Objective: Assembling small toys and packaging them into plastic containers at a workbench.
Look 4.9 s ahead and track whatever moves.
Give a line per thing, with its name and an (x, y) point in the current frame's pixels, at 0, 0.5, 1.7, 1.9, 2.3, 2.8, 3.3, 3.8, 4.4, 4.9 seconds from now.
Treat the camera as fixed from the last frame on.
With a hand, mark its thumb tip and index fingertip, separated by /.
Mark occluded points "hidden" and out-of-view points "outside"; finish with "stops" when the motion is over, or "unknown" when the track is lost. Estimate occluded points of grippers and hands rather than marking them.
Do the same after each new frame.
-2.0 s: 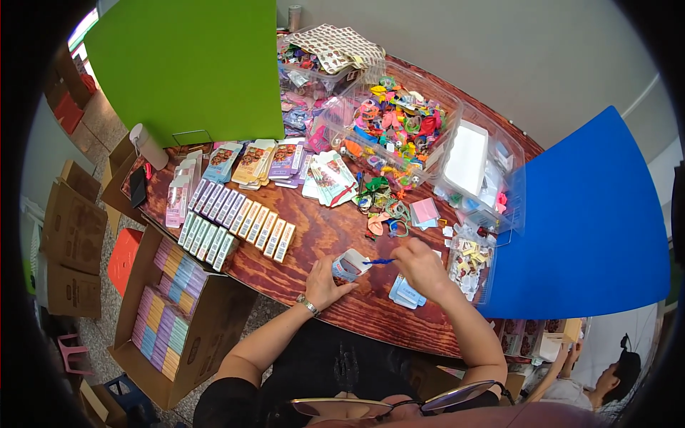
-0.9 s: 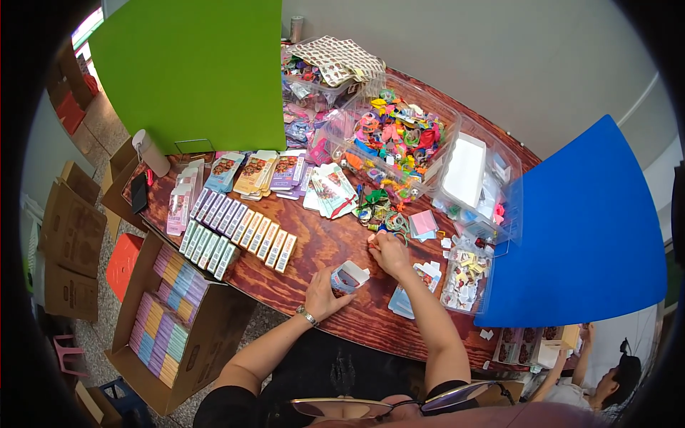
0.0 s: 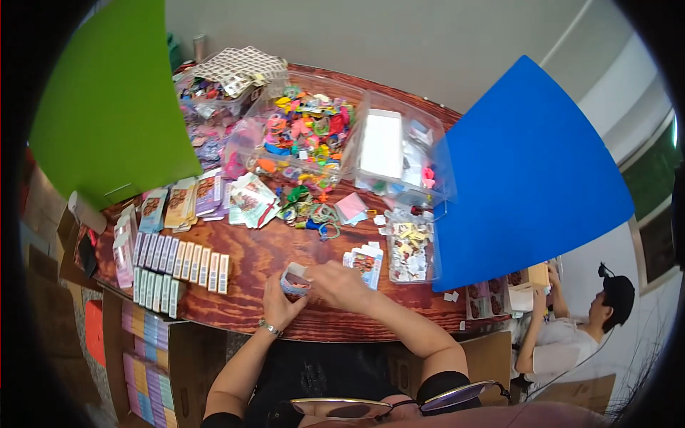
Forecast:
light blue printed carton: (294, 280) (299, 282) (300, 282) (296, 282) (297, 282) (298, 282) (300, 281) (300, 281) (325, 278) (313, 278)
bunch of small stickers: hidden hidden hidden hidden hidden hidden (394, 257) (394, 262) (348, 261) (318, 274)
right hand: (320, 284)/(310, 273) (415, 247)/(419, 243) (410, 257)/(407, 252) (403, 260)/(401, 255) (394, 270)/(398, 260) (403, 258)/(405, 258) (392, 264)/(394, 258) (393, 264)/(397, 260) (353, 262)/(352, 255) (328, 284)/(322, 276)

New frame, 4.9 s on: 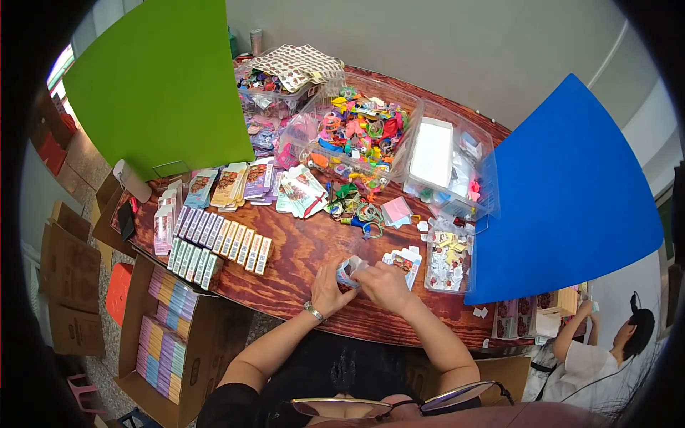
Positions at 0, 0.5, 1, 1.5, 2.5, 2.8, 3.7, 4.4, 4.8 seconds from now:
light blue printed carton: (349, 273) (347, 270) (343, 269) (343, 280) (337, 279) (337, 278) (332, 282) (220, 281) (221, 272)
light blue printed carton: (402, 264) (402, 264) (402, 264) (402, 264) (402, 264) (402, 264) (402, 264) (402, 264) (394, 275)
left hand: (355, 288)/(342, 256) (357, 286)/(339, 253) (349, 288)/(333, 260) (336, 288)/(336, 279) (334, 285)/(330, 273) (332, 286)/(335, 278) (333, 292)/(335, 284) (217, 283)/(210, 269) (217, 278)/(212, 265)
right hand: (362, 280)/(357, 272) (350, 289)/(349, 271) (354, 281)/(355, 269) (355, 278)/(351, 273) (347, 286)/(344, 281) (352, 293)/(343, 284) (349, 290)/(340, 275) (402, 259)/(404, 240) (394, 289)/(399, 247)

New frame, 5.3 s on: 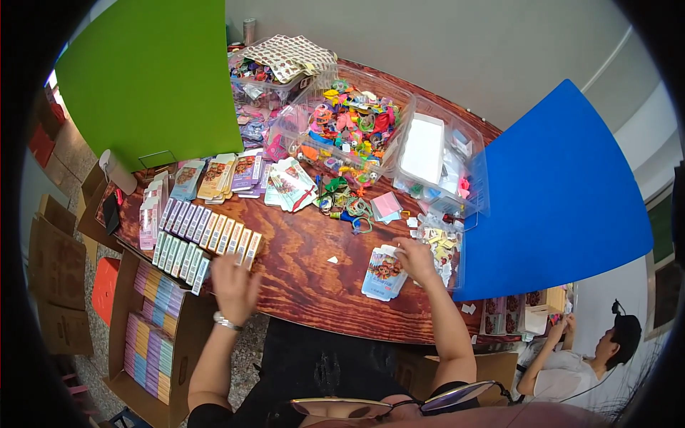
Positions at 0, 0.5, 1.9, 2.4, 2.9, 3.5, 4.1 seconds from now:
light blue printed carton: (387, 270) (340, 273) (331, 275) (333, 276) (333, 277) (323, 272) (327, 275)
left hand: (258, 276)/(249, 258) (350, 285)/(327, 249) (341, 290)/(323, 257) (341, 291)/(320, 254) (339, 290)/(322, 255) (344, 293)/(318, 246) (338, 296)/(316, 269)
right hand: (393, 256)/(395, 236) (349, 265)/(351, 251) (341, 277)/(341, 268) (347, 282)/(345, 269) (344, 290)/(343, 269) (338, 275)/(332, 265) (382, 211)/(399, 200)

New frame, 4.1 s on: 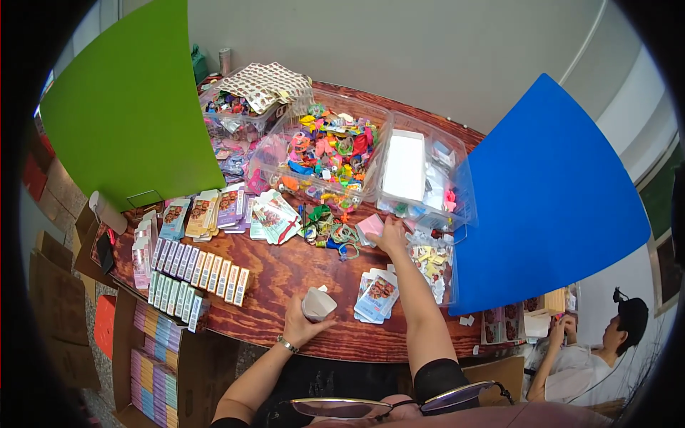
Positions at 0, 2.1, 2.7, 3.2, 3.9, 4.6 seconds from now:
right hand: (370, 233)/(387, 220) (414, 254)/(422, 251) (428, 251)/(429, 250) (422, 263)/(424, 262) (422, 278)/(426, 278) (425, 284)/(431, 281)

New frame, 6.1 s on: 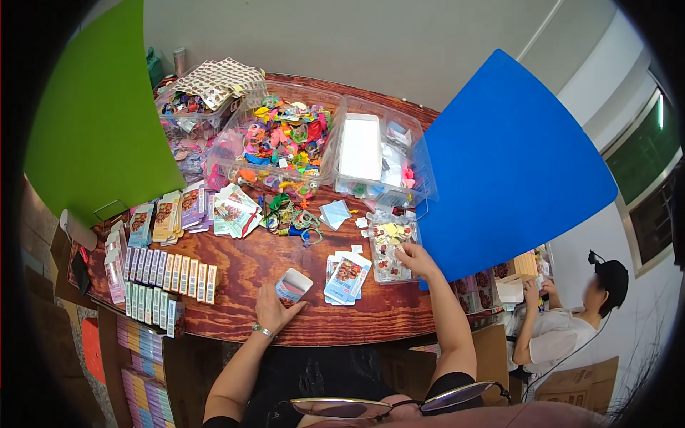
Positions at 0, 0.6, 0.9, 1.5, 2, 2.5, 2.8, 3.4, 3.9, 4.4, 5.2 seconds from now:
light blue printed carton: (292, 287) (300, 285) (289, 277) (291, 297) (292, 298) (290, 298) stops
bunch of small stickers: (400, 248) (305, 280) hidden hidden hidden hidden hidden hidden hidden hidden hidden
left hand: (302, 304)/(278, 284) (311, 298)/(291, 276) (306, 294)/(270, 262) (290, 305)/(288, 295) (291, 306)/(286, 296) (291, 308)/(284, 298) (290, 308)/(281, 296) (290, 308)/(288, 298) stops
right hand: (394, 251)/(398, 257) (308, 289)/(311, 281) (312, 286)/(310, 273) (305, 303)/(297, 294) (305, 297)/(296, 286) (299, 299)/(294, 293) (301, 303)/(293, 297) (309, 308)/(299, 292) (312, 305)/(305, 294) stops

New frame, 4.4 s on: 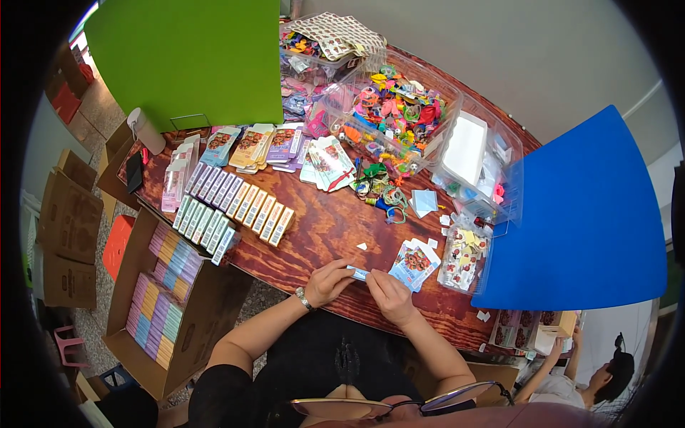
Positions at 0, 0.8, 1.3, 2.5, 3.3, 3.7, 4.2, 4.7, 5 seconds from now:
light blue printed carton: (359, 274) (355, 273) (287, 271) (238, 231) (237, 239) stops
light blue printed carton: (415, 263) (415, 263) (415, 263) (409, 265) (372, 265) (368, 262) stops
left hand: (351, 279)/(351, 270) (350, 280)/(352, 271) (283, 280)/(281, 260) (243, 243)/(239, 226) (370, 280)/(363, 245) (366, 281)/(364, 251) (366, 280)/(369, 257) (364, 280)/(366, 252) (365, 282)/(358, 243)
right hand: (374, 286)/(371, 274) (372, 284)/(367, 271) (357, 278)/(355, 262) (402, 279)/(427, 246) (375, 273)/(376, 261) (369, 280)/(373, 267) (384, 264)/(382, 257) (373, 270)/(375, 257) (374, 271)/(376, 260)

